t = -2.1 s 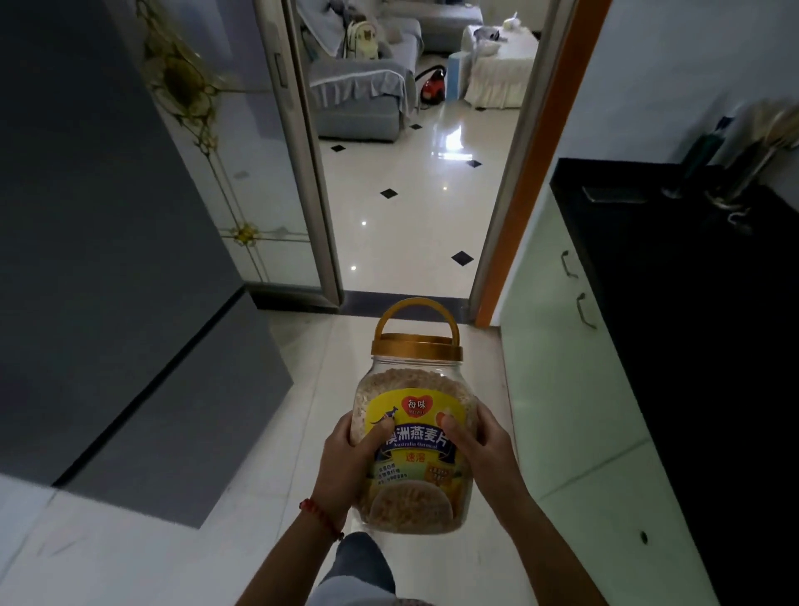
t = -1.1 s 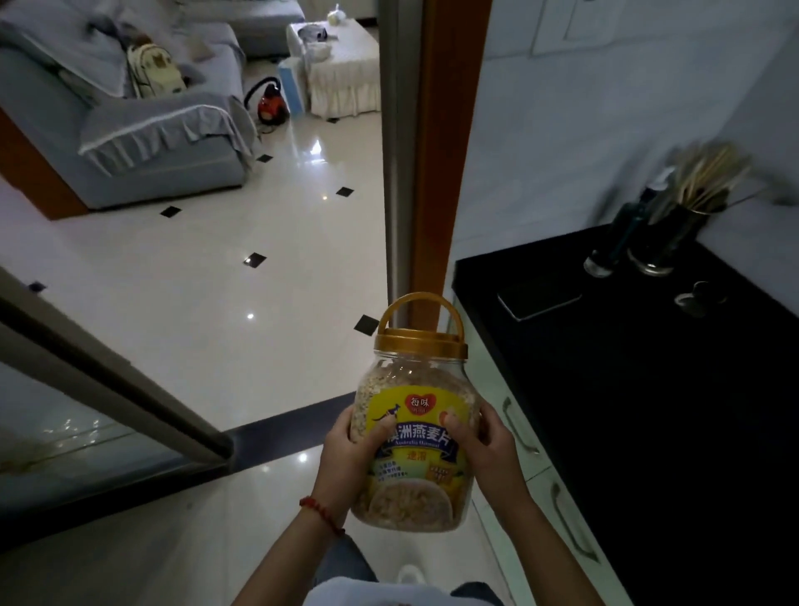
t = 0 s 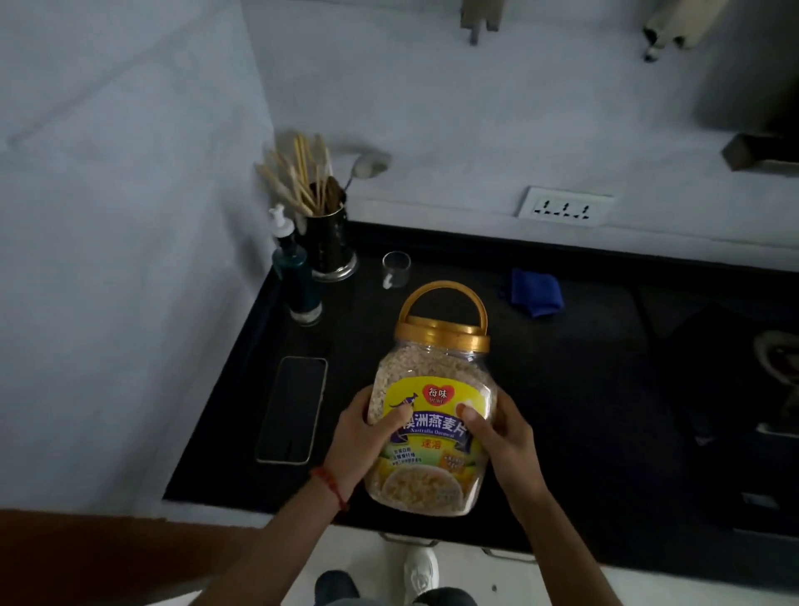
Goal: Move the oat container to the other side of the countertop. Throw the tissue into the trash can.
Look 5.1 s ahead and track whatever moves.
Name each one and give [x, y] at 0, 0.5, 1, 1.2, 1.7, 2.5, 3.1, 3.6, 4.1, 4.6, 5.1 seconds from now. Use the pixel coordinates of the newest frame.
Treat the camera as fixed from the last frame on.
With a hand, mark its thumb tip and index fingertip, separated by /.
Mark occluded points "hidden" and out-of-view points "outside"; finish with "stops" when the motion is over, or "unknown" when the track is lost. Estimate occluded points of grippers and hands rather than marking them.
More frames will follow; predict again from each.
oat jar with gold lid: [432, 419] [472, 329] [471, 279] [472, 254] [473, 227] [467, 232] hidden hidden hidden hidden hidden
left hand: [420, 414]/[400, 393] [455, 368]/[437, 318] [442, 316]/[426, 287] [449, 290]/[433, 264] [449, 260]/[435, 240] [478, 361]/[478, 357] outside outside outside outside outside
right hand: [460, 412]/[468, 385] [484, 367]/[501, 319] [478, 314]/[503, 271] [481, 287]/[498, 253] [483, 256]/[492, 230] [587, 428]/[595, 425] outside outside outside outside outside

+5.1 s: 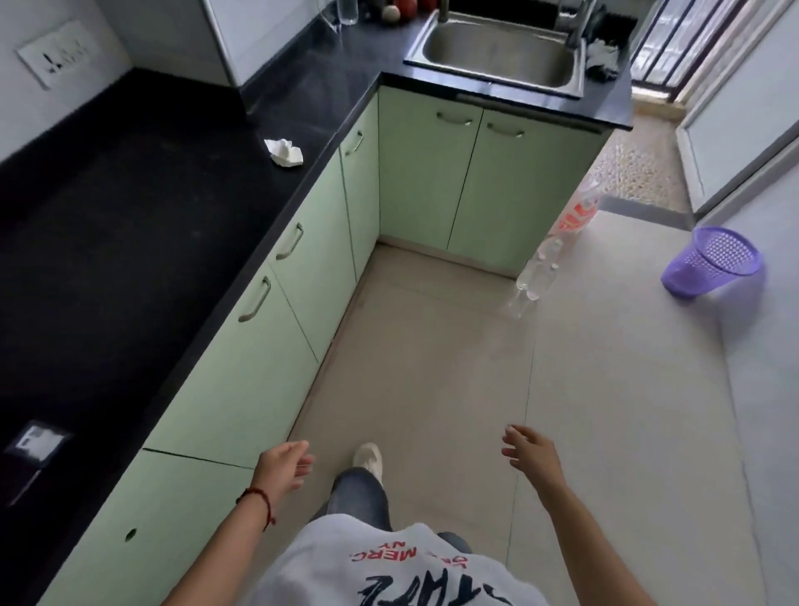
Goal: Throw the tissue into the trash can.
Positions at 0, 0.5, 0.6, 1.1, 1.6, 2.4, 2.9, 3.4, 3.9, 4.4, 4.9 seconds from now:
crumpled white tissue: [283, 152] [283, 152] [283, 152] [283, 152] [283, 152] [304, 165] [438, 192] [584, 286] [679, 300] [731, 292] [763, 287]
left hand: [306, 445]/[313, 451] [338, 264]/[344, 266] [341, 235]/[347, 237] [325, 219]/[333, 217] [285, 207]/[275, 213] [276, 191]/[261, 210] [345, 153]/[339, 163] [494, 186]/[489, 185] [591, 195]/[583, 197] [708, 152]/[698, 155] [756, 143]/[744, 147]
right hand: [506, 431]/[501, 429] [469, 288]/[465, 289] [464, 271]/[460, 273] [415, 186]/[412, 191] [311, 129]/[307, 131] [310, 147]/[305, 145] [429, 162]/[433, 163] [596, 240]/[595, 245] [715, 241]/[713, 243] [791, 218]/[785, 218] outside

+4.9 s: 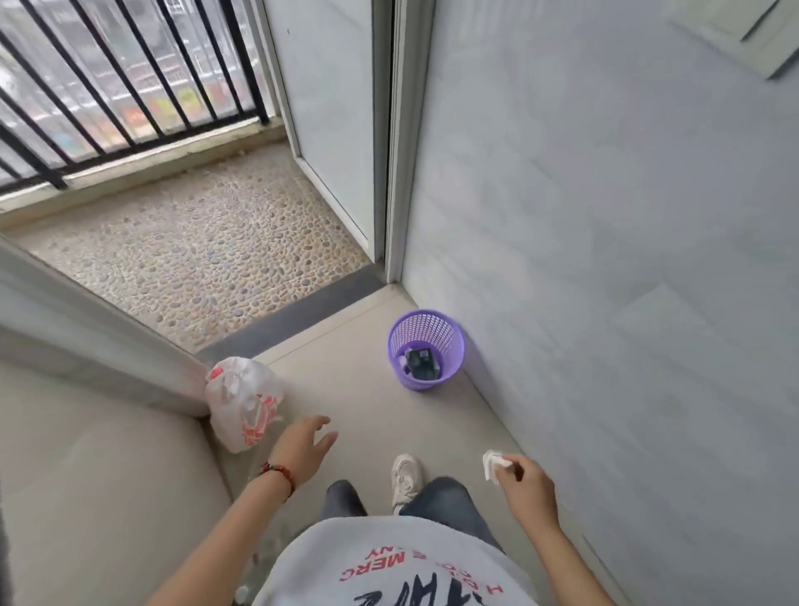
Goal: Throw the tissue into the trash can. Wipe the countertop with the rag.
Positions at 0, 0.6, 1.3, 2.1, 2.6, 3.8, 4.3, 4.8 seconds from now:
crumpled white tissue: [494, 465] [453, 412] [436, 360] [436, 360] [436, 360] hidden hidden hidden
left hand: [334, 429]/[327, 417] [348, 368]/[343, 365] [346, 359]/[341, 358] [292, 366]/[291, 369] [323, 477]/[326, 476] outside outside outside
right hand: [498, 467]/[493, 466] [446, 366]/[446, 368] [446, 326]/[455, 330] [441, 350]/[445, 349] [413, 327]/[413, 330] outside outside unknown

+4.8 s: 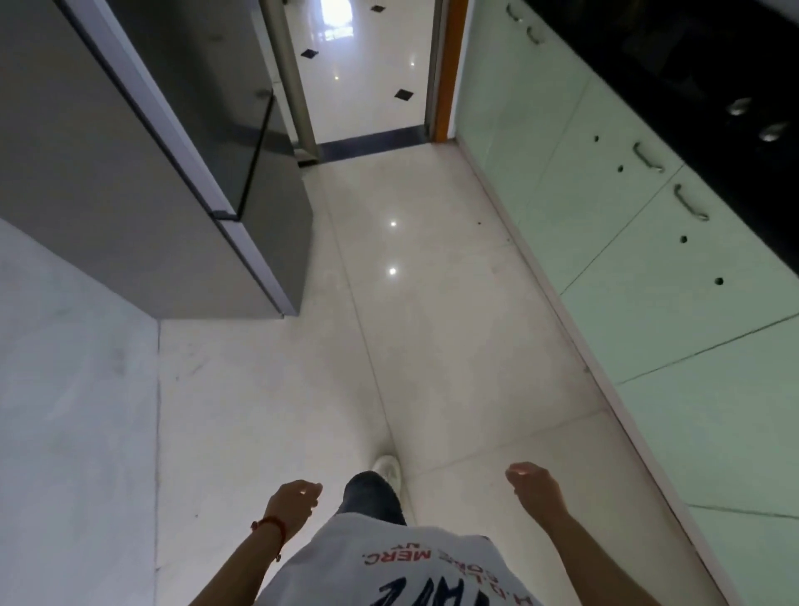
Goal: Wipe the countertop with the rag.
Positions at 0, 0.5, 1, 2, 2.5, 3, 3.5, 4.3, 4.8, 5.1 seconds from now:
blue rag: hidden hidden hidden outside outside outside outside outside [602, 9] [535, 62]
left hand: [319, 491]/[320, 503] [358, 251]/[357, 255] [347, 171]/[350, 175] [419, 25]/[418, 36] outside outside outside outside outside/[590, 1] [585, 15]/[587, 30]
right hand: [510, 473]/[499, 475] [490, 315]/[491, 321] [460, 157]/[461, 164] [487, 73]/[486, 83] [546, 14]/[545, 13] outside/[601, 1] outside outside [598, 12]/[604, 18] [531, 62]/[530, 73]

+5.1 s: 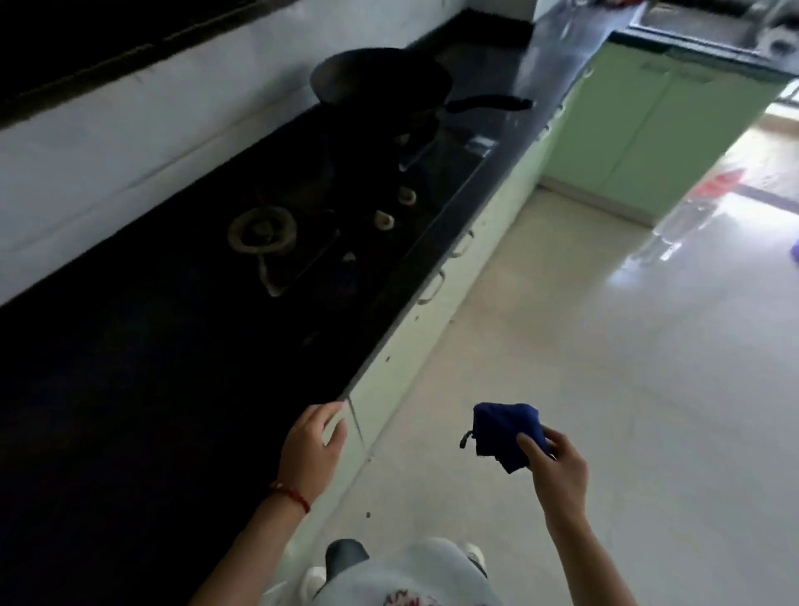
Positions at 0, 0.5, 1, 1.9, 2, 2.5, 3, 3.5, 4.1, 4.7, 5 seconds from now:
blue rag: [507, 432] [717, 529] [739, 366] [765, 201] [750, 179] [688, 118] [638, 53] [573, 61] [521, 79] [529, 77] [529, 73]
left hand: [346, 418]/[343, 410] [519, 424]/[514, 429] [552, 326]/[556, 331] [637, 189]/[635, 194] [624, 184]/[619, 189] [612, 110]/[607, 117] [572, 86]/[566, 84] [549, 102]/[533, 105] [543, 92]/[524, 111] [534, 89]/[514, 99] [532, 77]/[514, 95]
right hand: [517, 437]/[526, 428] [732, 529]/[740, 535] [750, 367]/[758, 374] [773, 197]/[775, 202] [757, 177]/[759, 180] [692, 118]/[692, 119] [642, 55]/[640, 52] [572, 58]/[564, 52] [527, 81]/[512, 74] [537, 76]/[521, 76] [538, 74]/[524, 73]

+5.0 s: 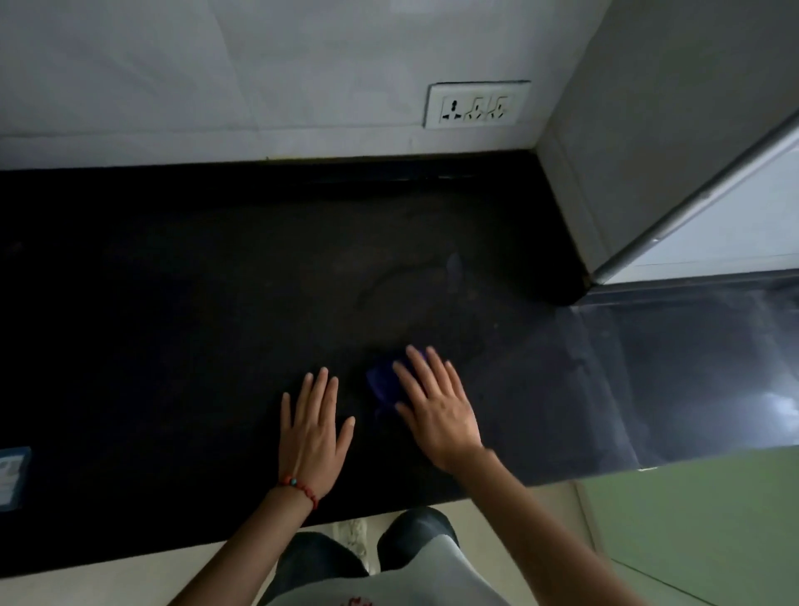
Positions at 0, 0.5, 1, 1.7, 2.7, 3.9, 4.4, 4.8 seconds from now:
blue rag: [392, 381] [456, 303] [433, 248] [366, 311] [357, 359] outside outside outside
left hand: [351, 406]/[332, 388] [357, 356]/[336, 329] [344, 342]/[324, 319] [254, 395]/[238, 381] [252, 455]/[235, 421] outside outside outside
right hand: [400, 404]/[401, 367] [465, 316]/[465, 286] [435, 254]/[444, 227] [378, 323]/[371, 290] [361, 349]/[385, 325] outside outside outside

